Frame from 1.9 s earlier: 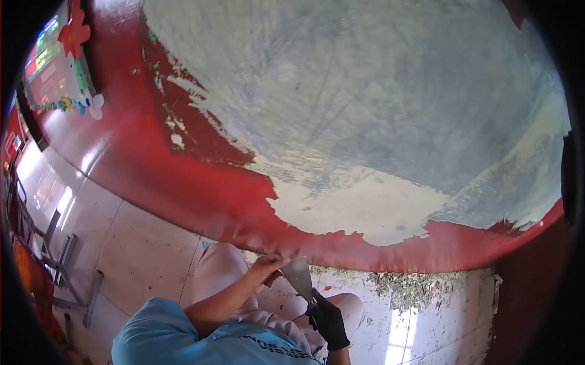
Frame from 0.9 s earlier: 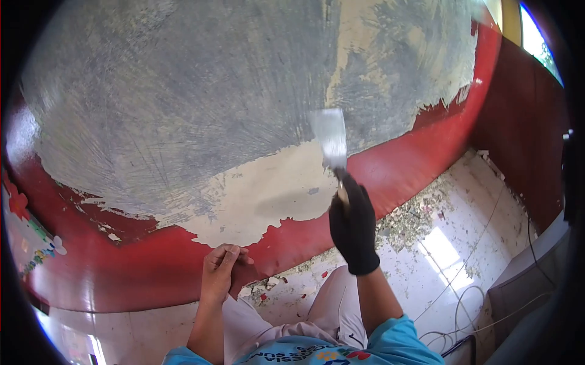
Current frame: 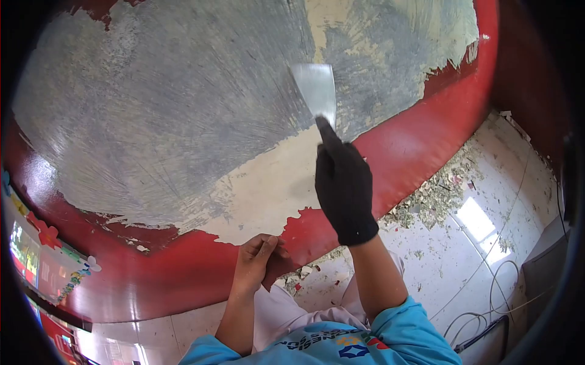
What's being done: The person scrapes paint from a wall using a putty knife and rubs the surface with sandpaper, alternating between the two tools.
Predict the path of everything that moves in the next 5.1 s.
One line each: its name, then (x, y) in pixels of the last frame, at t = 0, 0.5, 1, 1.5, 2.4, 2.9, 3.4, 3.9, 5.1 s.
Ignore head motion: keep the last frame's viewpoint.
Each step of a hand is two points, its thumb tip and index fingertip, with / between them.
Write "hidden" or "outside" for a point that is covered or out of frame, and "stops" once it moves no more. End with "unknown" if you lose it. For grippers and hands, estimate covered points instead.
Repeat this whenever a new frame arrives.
metal putty knife with wooden handle: (321, 109) (311, 114) (321, 114) (333, 84) (307, 162) (305, 161) (305, 164) (303, 176) (309, 177)
dark red sandpaper piece: (274, 267) (268, 265) (244, 258) (218, 255) (216, 232) (250, 114) (259, 113) (270, 188) (299, 204)
left hand: (273, 238)/(282, 244) (265, 236)/(274, 241) (235, 232)/(238, 228) (212, 229)/(174, 212) (221, 210)/(187, 193) (262, 127)/(260, 103) (263, 132)/(278, 119) (273, 173)/(273, 168) (302, 163)/(299, 184)
right hand: (326, 155)/(323, 128) (321, 151)/(318, 121) (327, 146)/(327, 120) (332, 126)/(331, 97) (303, 181)/(305, 161) (296, 178)/(303, 155) (305, 178)/(306, 152) (306, 172)/(311, 164) (316, 202)/(321, 179)

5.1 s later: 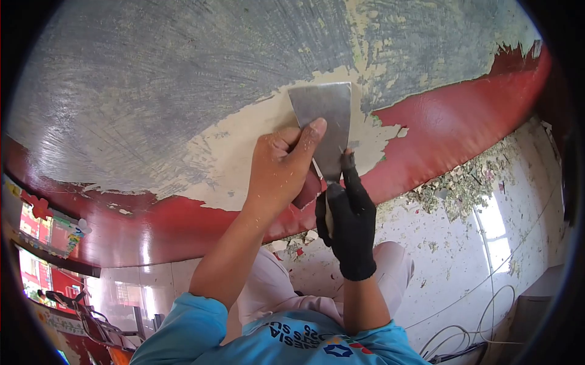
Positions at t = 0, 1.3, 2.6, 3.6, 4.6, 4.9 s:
metal putty knife with wooden handle: (327, 146) (378, 121) (384, 113) (406, 110) (467, 55) (483, 43)
dark red sandpaper piece: (306, 186) (354, 164) (361, 160) (382, 148) (385, 140) (374, 161)
left hand: (319, 124)/(311, 154) (381, 97)/(355, 132) (380, 85)/(362, 119) (406, 84)/(385, 116) (432, 84)/(402, 104) (419, 112)/(396, 128)
right hand: (332, 187)/(344, 150) (365, 175)/(368, 156) (387, 155)/(380, 135) (411, 144)/(403, 123) (488, 82)/(465, 80) (505, 64)/(488, 62)

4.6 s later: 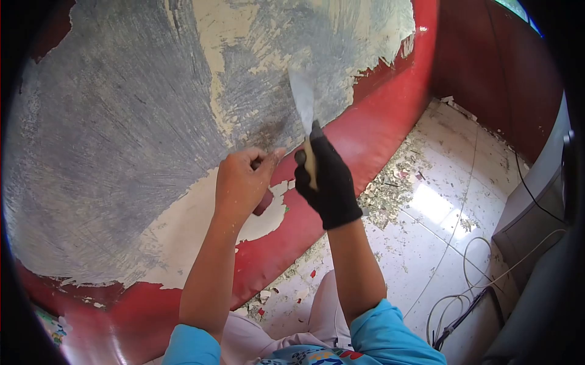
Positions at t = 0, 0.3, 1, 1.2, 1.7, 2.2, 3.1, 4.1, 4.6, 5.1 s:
metal putty knife with wooden handle: (304, 114) (317, 96) (348, 70) (333, 106) outside hidden hidden hidden outside hidden
dark red sandpaper piece: (262, 198) (260, 214) (255, 90) (256, 102) outside hidden hidden hidden hidden hidden
left hand: (280, 150)/(268, 170) (277, 172)/(269, 187) (272, 79)/(263, 74) (281, 90)/(271, 95) outside unknown
right hand: (324, 125)/(308, 132) (337, 102)/(325, 107) (357, 83)/(346, 91) (356, 118)/(338, 118) unknown

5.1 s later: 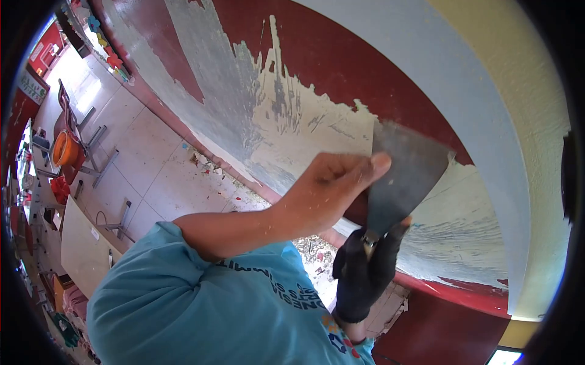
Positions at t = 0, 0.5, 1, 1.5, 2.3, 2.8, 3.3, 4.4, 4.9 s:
metal putty knife with wooden handle: (397, 186) (382, 180) (373, 187) (377, 182) (371, 183) (363, 169) (358, 173) (341, 159) (332, 127)
dark red sandpaper piece: (356, 207) (342, 200) (334, 204) (336, 203) (329, 202) (318, 189) (310, 192) (303, 184) (290, 157)
left hand: (379, 159)/(359, 201) (369, 154)/(375, 185) (354, 148)/(363, 180) (355, 151)/(364, 180) (348, 148)/(360, 182) (330, 130)/(349, 165) (332, 137)/(337, 178) (317, 127)/(335, 157) (295, 94)/(326, 138)
right hand: (346, 247)/(393, 213) (347, 239)/(391, 207) (343, 242)/(383, 202) (337, 241)/(381, 206) (328, 245)/(377, 209) (323, 236)/(371, 199) (318, 240)/(367, 206) (320, 217)/(353, 181) (320, 207)/(352, 171)

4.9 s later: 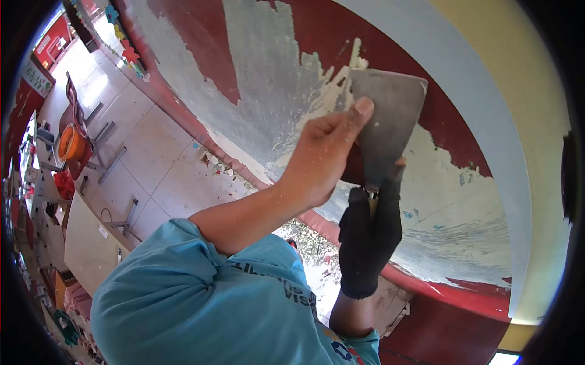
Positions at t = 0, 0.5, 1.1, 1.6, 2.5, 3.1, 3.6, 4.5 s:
metal putty knife with wooden handle: (383, 141) (382, 159) (369, 152) (362, 143) (351, 144) (350, 151) (350, 147) (334, 146)
dark red sandpaper piece: (353, 165) (349, 178) (334, 167) (325, 161) (315, 160) (312, 167) (310, 162) (299, 158)
left hand: (364, 111)/(381, 150) (365, 122)/(376, 158) (354, 121)/(359, 155) (346, 111)/(353, 145) (335, 109)/(333, 142) (339, 120)/(334, 146) (342, 115)/(344, 142) (326, 120)/(313, 149)
right hand: (363, 210)/(392, 178) (358, 208)/(386, 177) (340, 205)/(375, 174) (334, 201)/(370, 170) (313, 188)/(349, 166) (318, 194)/(360, 175) (321, 192)/(362, 170) (302, 189)/(340, 168)

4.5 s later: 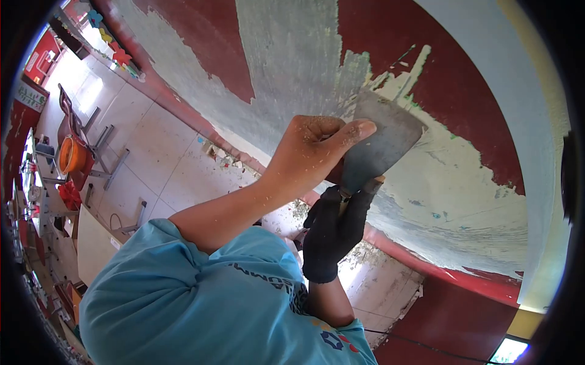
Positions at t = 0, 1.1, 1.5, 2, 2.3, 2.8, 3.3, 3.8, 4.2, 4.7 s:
metal putty knife with wooden handle: (370, 153) (384, 148) (385, 149) (388, 143) (368, 148) (306, 197) (298, 203) (293, 137) (290, 131) (281, 120)
dark red sandpaper piece: (335, 172) (346, 170) (348, 174) (350, 167) (333, 174) (267, 162) (277, 210) (275, 155) (268, 149) (257, 139)
left hand: (366, 129)/(349, 160) (375, 117)/(362, 151) (378, 119)/(365, 152) (379, 110)/(366, 143) (355, 120)/(353, 148) (270, 130)/(285, 148) (273, 174)/(291, 180) (268, 120)/(287, 127) (265, 116)/(285, 130) (254, 106)/(275, 122)
right hand: (333, 198)/(374, 175) (350, 195)/(384, 171) (355, 195)/(379, 173) (355, 189)/(395, 164) (345, 192)/(366, 173) (312, 237)/(326, 204) (301, 250)/(313, 212) (294, 188)/(302, 154) (286, 185)/(307, 146) (278, 175)/(300, 143)

